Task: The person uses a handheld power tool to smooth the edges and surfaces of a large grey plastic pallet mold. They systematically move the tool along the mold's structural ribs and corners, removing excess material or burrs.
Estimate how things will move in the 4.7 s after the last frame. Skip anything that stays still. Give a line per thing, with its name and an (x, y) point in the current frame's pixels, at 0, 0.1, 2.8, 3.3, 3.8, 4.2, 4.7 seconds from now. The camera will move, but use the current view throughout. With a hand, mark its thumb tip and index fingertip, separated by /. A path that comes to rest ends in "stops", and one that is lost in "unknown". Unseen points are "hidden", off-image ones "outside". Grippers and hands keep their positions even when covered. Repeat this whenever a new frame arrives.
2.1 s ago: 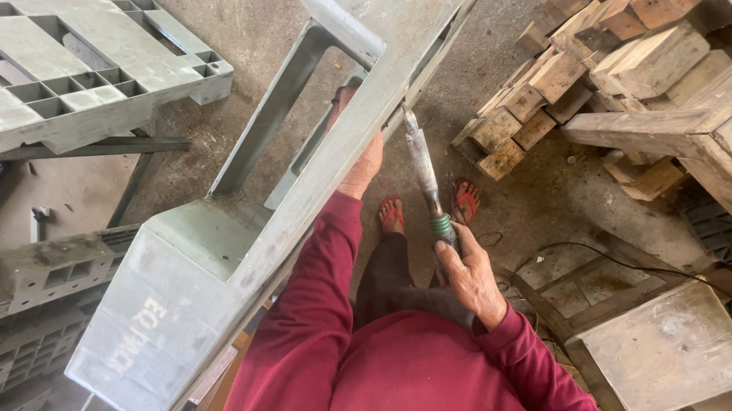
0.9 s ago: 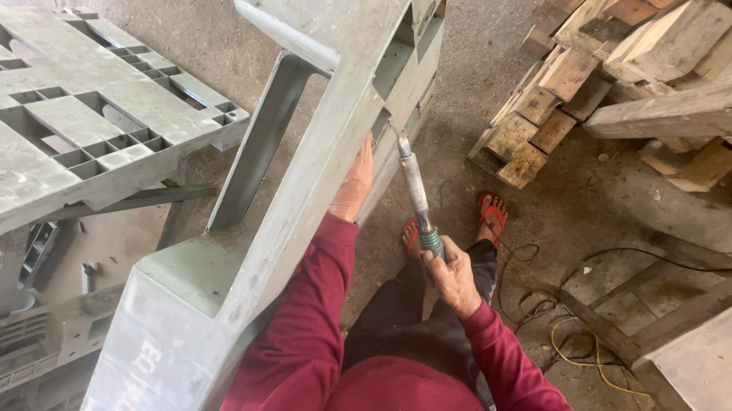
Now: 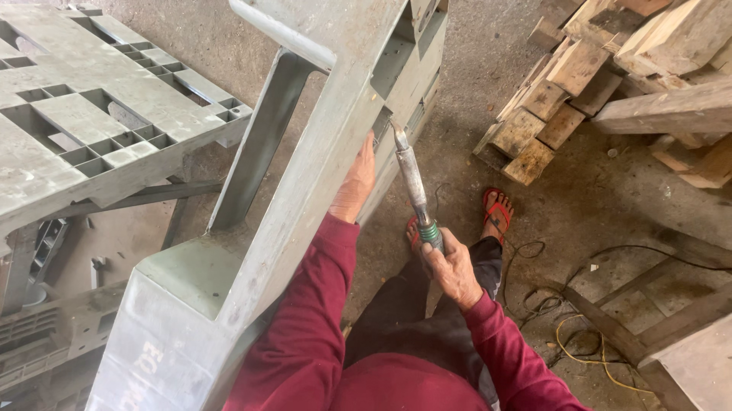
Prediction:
soldering iron with green and black handle: (417, 201) (418, 199) hidden hidden (404, 115) (403, 117) (399, 120)
left hand: (367, 151)/(364, 127) (369, 152)/(366, 126) (382, 144)/(366, 132) (385, 162)/(379, 140) (389, 162)/(384, 146) (390, 164)/(385, 150) (390, 166)/(386, 152)

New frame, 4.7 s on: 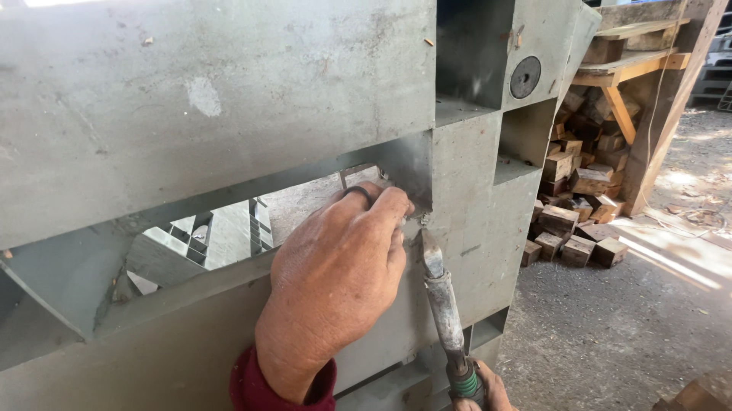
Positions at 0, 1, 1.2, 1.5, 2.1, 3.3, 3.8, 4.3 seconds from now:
soldering iron with green and black handle: (453, 340) (451, 340) (463, 352) (451, 349) (454, 302) (420, 282) (415, 276) (415, 279)
small grey plastic strip: (406, 217) (404, 222) (407, 221) (402, 221) (413, 160) (401, 165) (399, 152) (402, 150)
left hand: (395, 238)/(399, 208) (398, 237)/(401, 213) (400, 238)/(401, 215) (397, 235)/(398, 213) (414, 171)/(413, 157) (394, 142)/(372, 145) (389, 136)/(367, 147) (396, 134)/(373, 145)
right hand: (454, 395)/(454, 366) (459, 388)/(466, 355) (460, 388)/(464, 356) (458, 390)/(461, 359) (467, 375)/(465, 342) (435, 346)/(441, 313) (432, 333)/(435, 309) (431, 331)/(432, 307)

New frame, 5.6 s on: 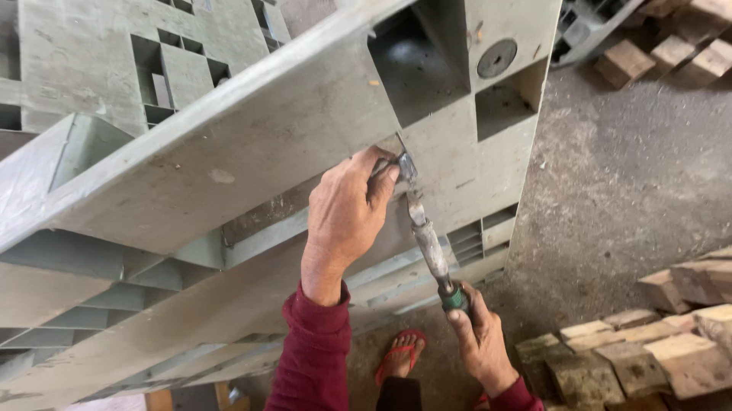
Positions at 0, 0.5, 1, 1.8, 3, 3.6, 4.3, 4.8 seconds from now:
soldering iron with green and black handle: (438, 265) (434, 261) (448, 276) (438, 273) (430, 265) (430, 259) (444, 255) (452, 246)
small grey plastic strip: (395, 166) (399, 159) (398, 153) (399, 150) (402, 144) (402, 145) (400, 149) (396, 148)
left hand: (396, 168)/(389, 159) (399, 165)/(392, 155) (396, 161)/(391, 148) (399, 155)/(394, 140) (400, 151)/(396, 139) (399, 150)/(395, 138) (396, 154)/(390, 141) (392, 155)/(389, 141)
right hand: (451, 309)/(454, 284) (447, 305)/(443, 283) (463, 325)/(459, 303) (457, 327)/(435, 324) (439, 321)/(428, 301) (440, 315)/(429, 294) (461, 307)/(444, 286) (472, 293)/(454, 277)

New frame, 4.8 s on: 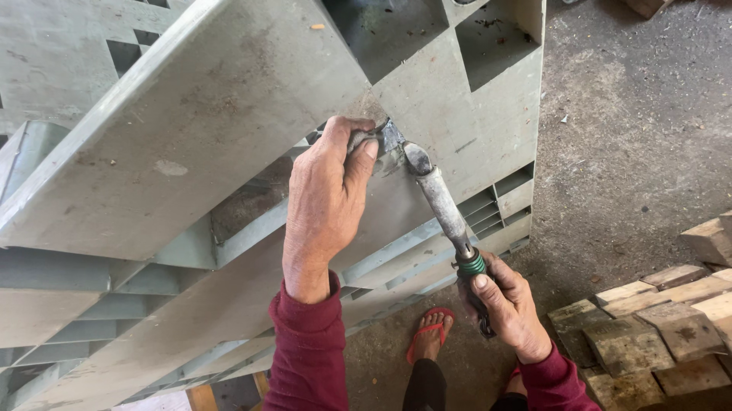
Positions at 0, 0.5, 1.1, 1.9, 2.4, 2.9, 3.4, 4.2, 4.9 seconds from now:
soldering iron with green and black handle: (454, 229) (450, 231) (444, 242) (449, 240) (447, 239) (444, 243) (442, 241) (442, 244) (447, 239)
right hand: (477, 277)/(458, 261) (470, 279)/(462, 251) (467, 293)/(455, 272) (465, 289)/(461, 259) (468, 292)/(455, 270) (465, 293)/(456, 268) (459, 300)/(452, 274) (461, 293)/(447, 274) (466, 288)/(458, 261)

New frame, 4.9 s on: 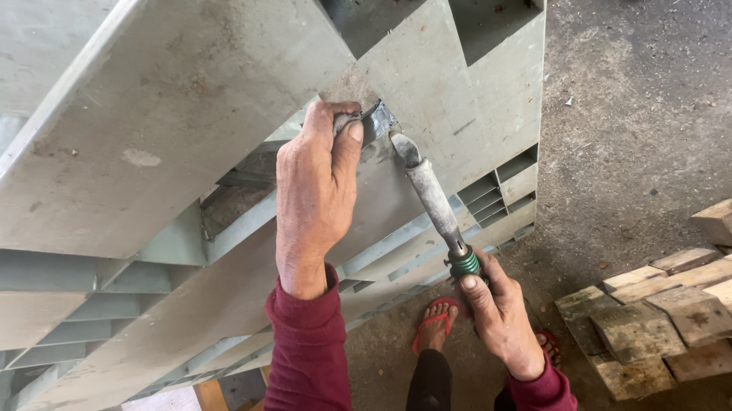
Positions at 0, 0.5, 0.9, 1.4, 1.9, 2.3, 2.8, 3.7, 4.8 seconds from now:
soldering iron with green and black handle: (446, 226) (435, 231) (443, 225) (450, 226) (448, 229) (440, 234) (442, 231) (433, 242) (526, 218)
right hand: (466, 276)/(458, 249) (459, 284)/(446, 260) (458, 280)/(449, 254) (475, 279)/(457, 264) (472, 280)/(456, 262) (467, 285)/(455, 266) (465, 276)/(454, 255) (460, 289)/(447, 270) (484, 290)/(491, 257)

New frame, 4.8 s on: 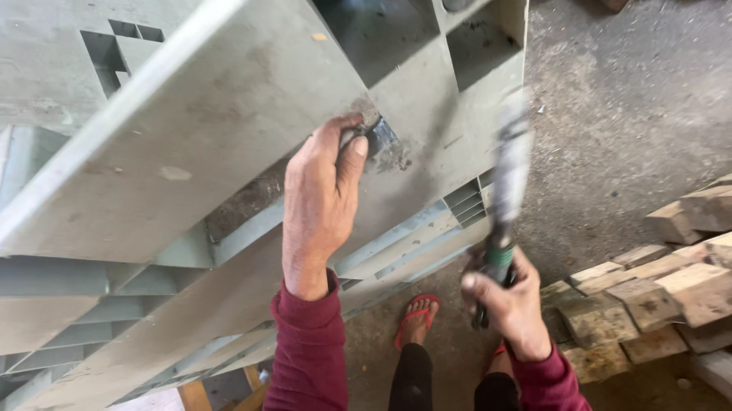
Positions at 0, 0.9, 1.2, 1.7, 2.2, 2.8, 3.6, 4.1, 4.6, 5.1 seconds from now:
soldering iron with green and black handle: (506, 215) outside outside outside outside (608, 3) (421, 327) (388, 357) (410, 321) (426, 307)
small grey plastic strip: (367, 134) hidden hidden hidden hidden hidden (253, 272) (305, 384) (359, 323) (352, 263)
left hand: (361, 137)/(357, 119) (354, 155)/(348, 127) (357, 165)/(352, 133) (375, 176)/(386, 140) (378, 185)/(390, 168) (347, 190)/(329, 150) (258, 282)/(244, 273) (320, 374)/(318, 368) (351, 301)/(352, 288) (336, 250)/(343, 247)
right hand: (466, 278)/(473, 248) (479, 58)/(513, 45) (474, 65)/(528, 34) (465, 69)/(507, 47) (461, 66)/(510, 34) (479, 83)/(510, 57) (358, 377)/(374, 370) outside/(359, 410) (398, 360)/(405, 359) (419, 342)/(425, 331)

